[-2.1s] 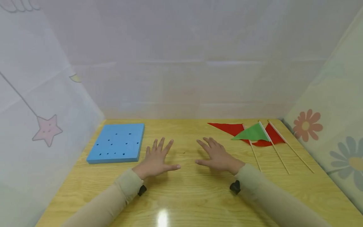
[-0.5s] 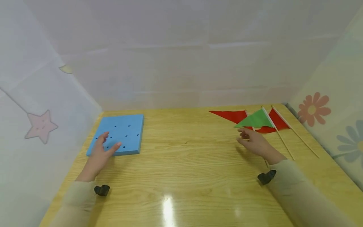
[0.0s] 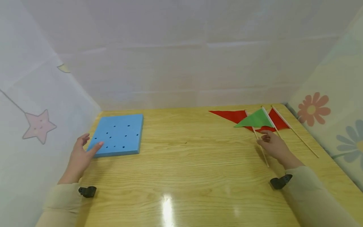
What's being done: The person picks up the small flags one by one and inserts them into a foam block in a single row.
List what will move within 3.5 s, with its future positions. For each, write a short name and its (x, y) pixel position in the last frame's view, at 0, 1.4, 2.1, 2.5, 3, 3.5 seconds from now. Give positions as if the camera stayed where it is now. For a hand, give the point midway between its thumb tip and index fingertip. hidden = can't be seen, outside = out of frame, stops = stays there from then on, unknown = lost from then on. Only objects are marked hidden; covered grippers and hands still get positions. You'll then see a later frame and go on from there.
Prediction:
blue foam block with holes: (117, 134) (117, 134) (118, 134) (125, 135) (132, 135) (150, 136)
small red flag on a stick: (235, 116) (235, 116) (235, 116) (236, 116) (236, 115) (247, 100)
left hand: (97, 138) (97, 145) (101, 146) (108, 148) (117, 147) (136, 146)
right hand: (263, 137) (267, 145) (267, 148) (267, 148) (266, 147) (261, 136)

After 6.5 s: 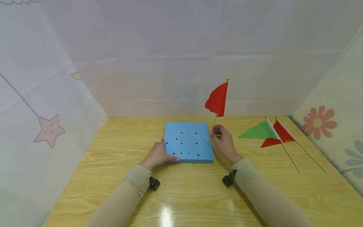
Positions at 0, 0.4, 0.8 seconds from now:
right hand: (216, 131) (220, 131) (231, 133)

